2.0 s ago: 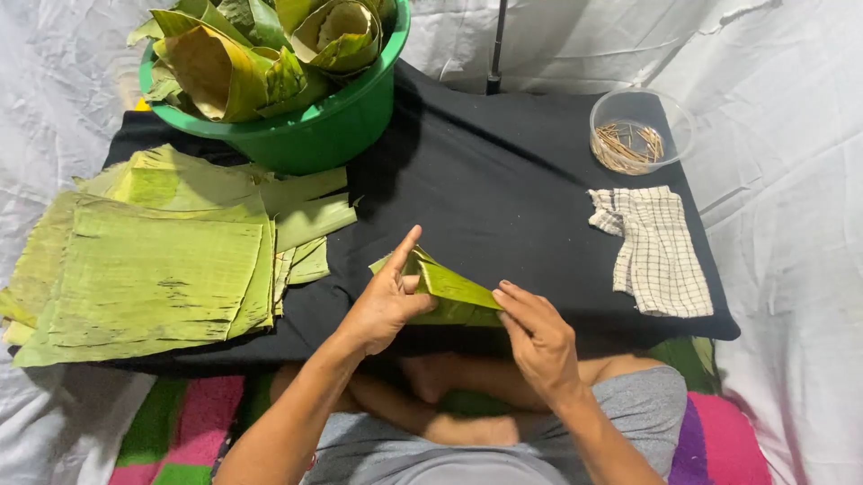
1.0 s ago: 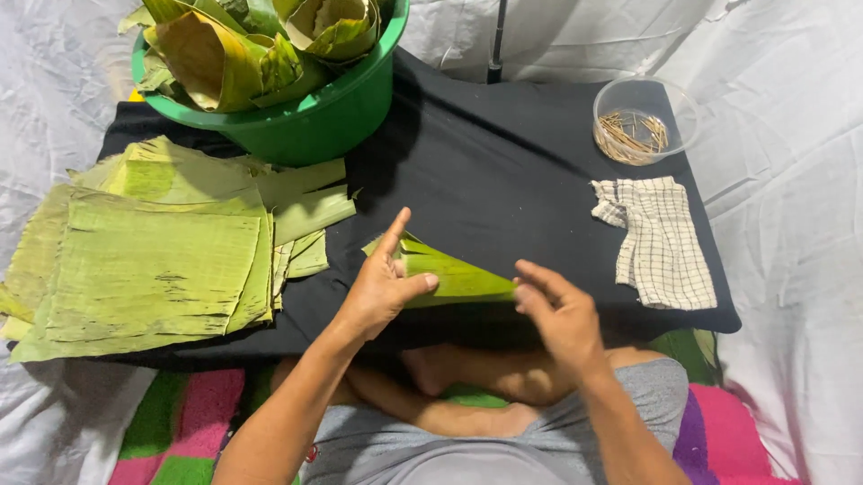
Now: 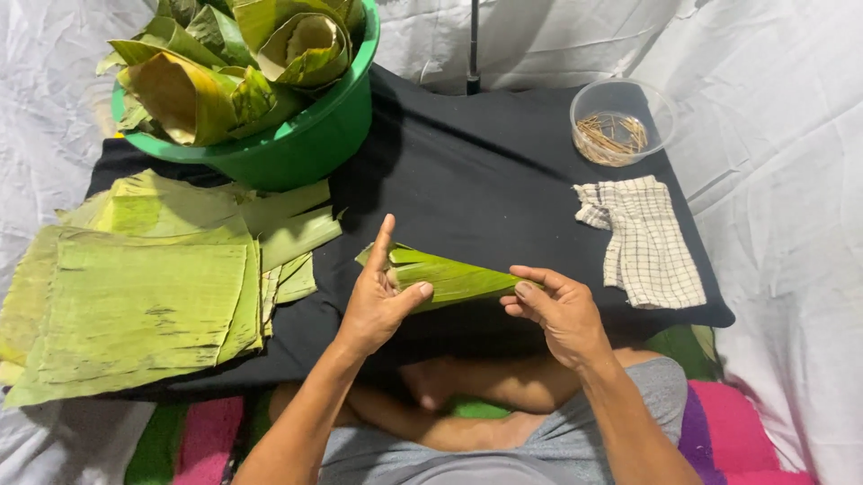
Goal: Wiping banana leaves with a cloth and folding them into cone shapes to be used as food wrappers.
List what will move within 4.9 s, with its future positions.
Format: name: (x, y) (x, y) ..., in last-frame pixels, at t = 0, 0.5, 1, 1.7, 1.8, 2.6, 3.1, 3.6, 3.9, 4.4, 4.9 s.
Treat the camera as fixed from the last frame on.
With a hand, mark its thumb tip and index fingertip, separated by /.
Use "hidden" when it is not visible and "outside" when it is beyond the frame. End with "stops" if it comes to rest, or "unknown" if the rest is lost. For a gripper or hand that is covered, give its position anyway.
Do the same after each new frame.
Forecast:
fresh green banana leaf cone: (442, 280) (507, 240) (567, 189) (558, 186) (558, 186) (556, 176) (557, 198) (522, 226) (499, 243) (499, 249) (501, 255)
wooden toothpick: hidden hidden hidden hidden hidden (620, 115) (562, 219) (534, 249) (515, 266) (495, 276) (497, 280)
left hand: (428, 288)/(387, 217) (491, 250)/(458, 186) (553, 193)/(526, 140) (549, 194)/(526, 144) (548, 195)/(527, 145) (547, 187)/(515, 133) (544, 216)/(506, 161) (519, 249)/(490, 198) (500, 272)/(482, 225) (472, 267)/(439, 229) (474, 279)/(449, 244)
right hand: (520, 287)/(514, 269) (609, 235)/(618, 216) (629, 127)/(623, 122) (601, 143)/(599, 141) (605, 138)/(603, 136) (626, 125)/(624, 116) (563, 227)/(566, 225) (542, 260)/(538, 253) (524, 272)/(522, 265) (503, 286)/(498, 272) (506, 289)/(522, 291)

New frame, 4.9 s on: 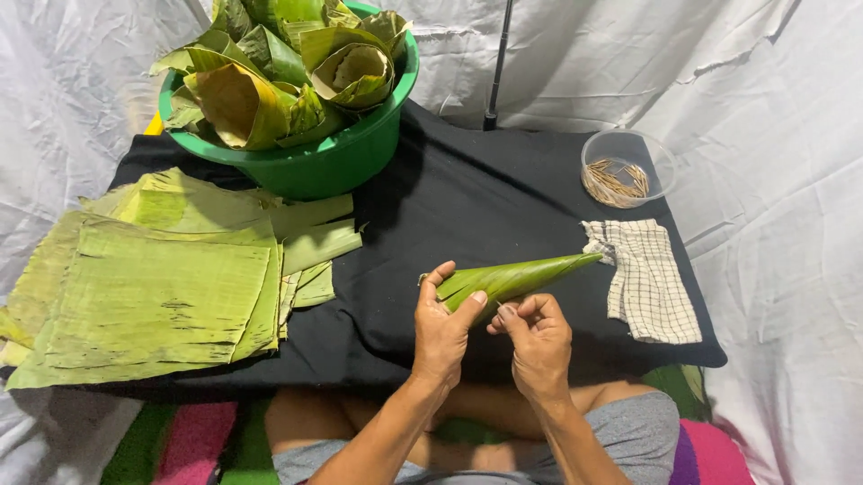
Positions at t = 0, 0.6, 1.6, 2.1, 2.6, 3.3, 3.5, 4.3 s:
fresh green banana leaf cone: (504, 280) (506, 281) (501, 241) (509, 264) (479, 299) (443, 231) (435, 225) outside
left hand: (478, 300)/(456, 265) (483, 301)/(463, 267) (473, 308)/(440, 241) (472, 312)/(459, 251) (439, 314)/(439, 287) (401, 300)/(388, 238) (396, 291)/(380, 228) (323, 12)/outside
right hand: (506, 313)/(521, 316) (504, 309)/(524, 314) (483, 317)/(485, 274) (500, 314)/(500, 306) (479, 312)/(479, 263) (453, 296)/(452, 259) (443, 290)/(440, 260) (351, 28)/outside

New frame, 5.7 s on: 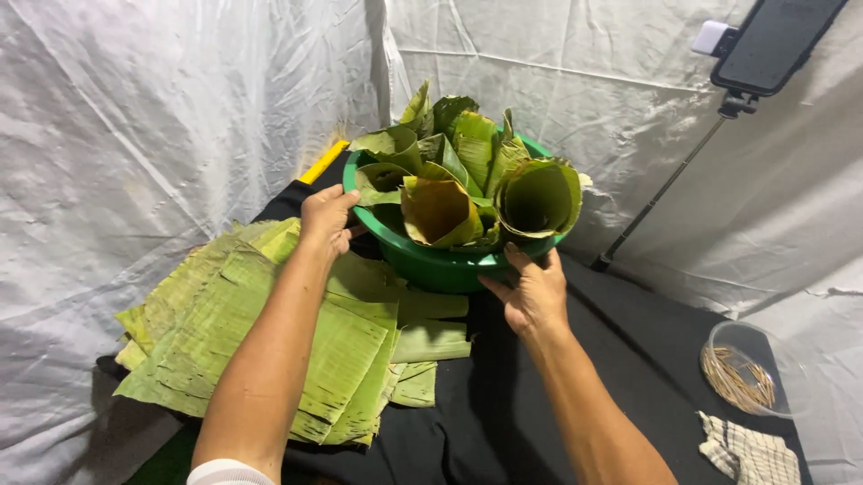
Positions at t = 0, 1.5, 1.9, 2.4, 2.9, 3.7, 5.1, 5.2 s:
green plastic basin: (458, 216) (465, 234) (462, 230) (457, 227) (446, 243) (453, 242) (454, 233) (454, 233)
nested dark green leaf cones: (442, 159) (442, 159) (442, 159) (442, 159) (442, 159) (488, 238) (475, 231) (474, 229)
left hand: (355, 193)/(336, 187) (419, 168)/(428, 170) (428, 200)/(436, 190) (432, 181)/(427, 194) (431, 155)/(436, 141) (473, 214)/(484, 200) (467, 203)/(477, 192) (466, 202)/(478, 187)
right hand: (508, 243)/(532, 230) (565, 260)/(568, 244) (524, 281)/(533, 257) (520, 268)/(540, 243) (546, 275)/(553, 246) (546, 273)/(572, 259) (498, 218)/(490, 205) (498, 213)/(492, 208)

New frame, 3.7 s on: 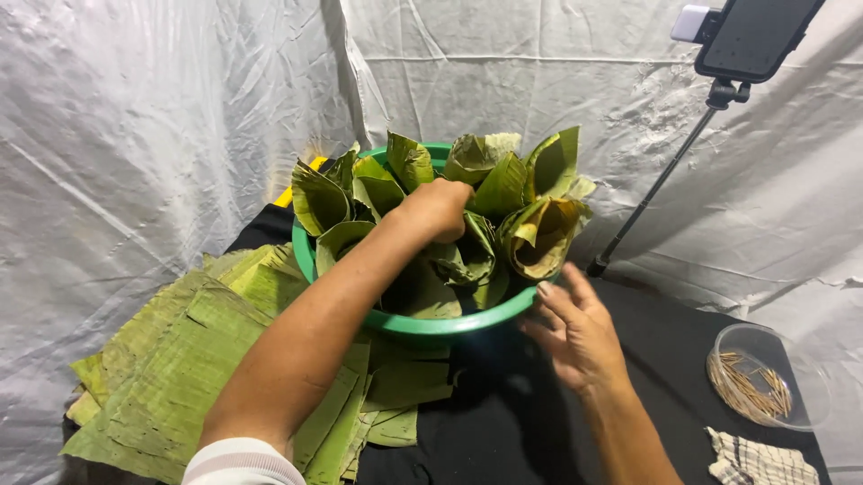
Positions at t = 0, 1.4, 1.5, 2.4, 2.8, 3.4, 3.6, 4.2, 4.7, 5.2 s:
yellow-brown banana leaf cone: (542, 237) (542, 237) (542, 237) (542, 237) (542, 237) (499, 220) (500, 176) (503, 200) (466, 193) (507, 266)
nested dark green leaf cones: (465, 251) (458, 246) (458, 244) (466, 171) (442, 172) (411, 207) stops
left hand: (455, 219)/(466, 202) (446, 208)/(458, 194) (444, 207)/(458, 189) (474, 248)/(472, 240) (455, 241)/(463, 240) (443, 281)/(457, 247) (444, 241)/(464, 237) (405, 218)/(439, 210) (418, 234)/(432, 213) (407, 242)/(414, 212)
right hand: (533, 284)/(563, 262) (481, 222)/(471, 209) (480, 217)/(474, 211) (493, 159)/(500, 153) (471, 190)/(485, 142) (537, 213)/(525, 198) (530, 174)/(529, 150) (532, 191)/(518, 143) (492, 178)/(515, 128) (538, 258)/(560, 210)

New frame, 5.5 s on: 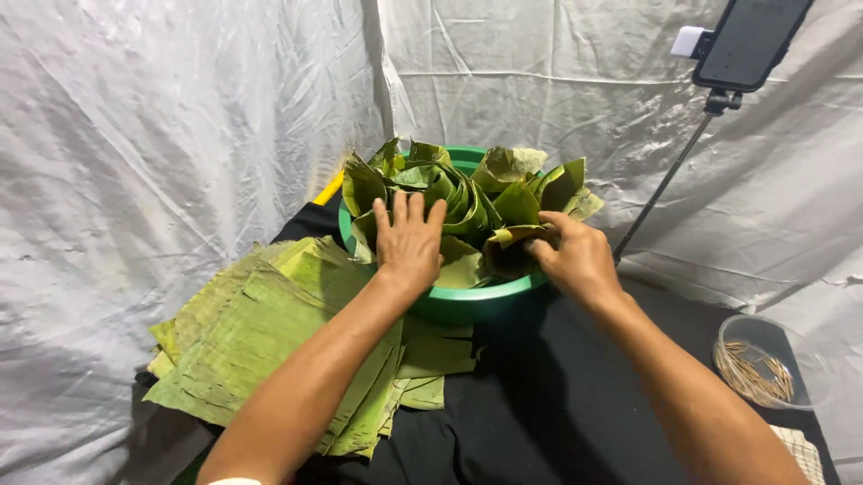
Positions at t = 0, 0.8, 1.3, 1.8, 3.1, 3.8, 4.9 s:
yellow-brown banana leaf cone: (518, 251) (500, 264) stops
rectangular banana leaf sheet with dark marks: (270, 350) (270, 350) (270, 350) (270, 350) (314, 345) (300, 341) (576, 437)
left hand: (436, 259)/(440, 203) (438, 258)/(418, 212) (414, 282)/(425, 274) (387, 265)/(391, 253) (231, 322)/(231, 301) (237, 310)/(230, 301) (495, 411)/(487, 364)
right hand: (536, 248)/(540, 218) (546, 253)/(570, 226) (573, 352)/(584, 331) (607, 458)/(606, 438) (395, 403)/(404, 380) (364, 379)/(375, 367) (672, 461)/(681, 448)

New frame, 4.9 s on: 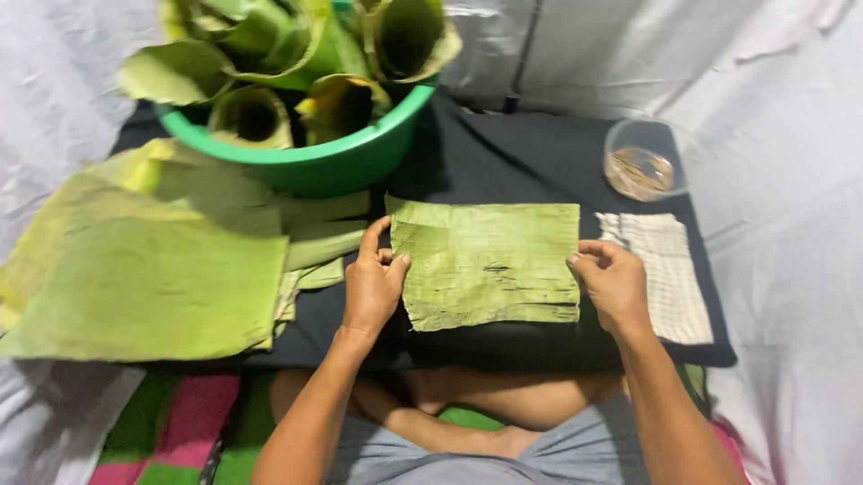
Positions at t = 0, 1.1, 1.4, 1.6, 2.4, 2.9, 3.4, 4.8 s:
rectangular banana leaf sheet with dark marks: (488, 264) (528, 270) (522, 267) (516, 267) (520, 264) (511, 271) (518, 266) (521, 250)
white checkered cloth: (663, 272) (502, 254) (501, 262) (540, 258) (485, 263) (599, 255) (508, 264) (650, 290)
left hand: (404, 262)/(388, 221) (457, 269)/(449, 246) (453, 268)/(443, 244) (454, 271)/(445, 241) (450, 270)/(440, 243) (452, 274)/(442, 242) (451, 272)/(441, 240) (424, 211)/(426, 199)
right hand: (570, 259)/(579, 246) (494, 258)/(503, 236) (470, 268)/(473, 234) (515, 258)/(519, 229) (465, 266)/(464, 235) (601, 247)/(592, 224) (491, 265)/(491, 237) (587, 197)/(582, 192)

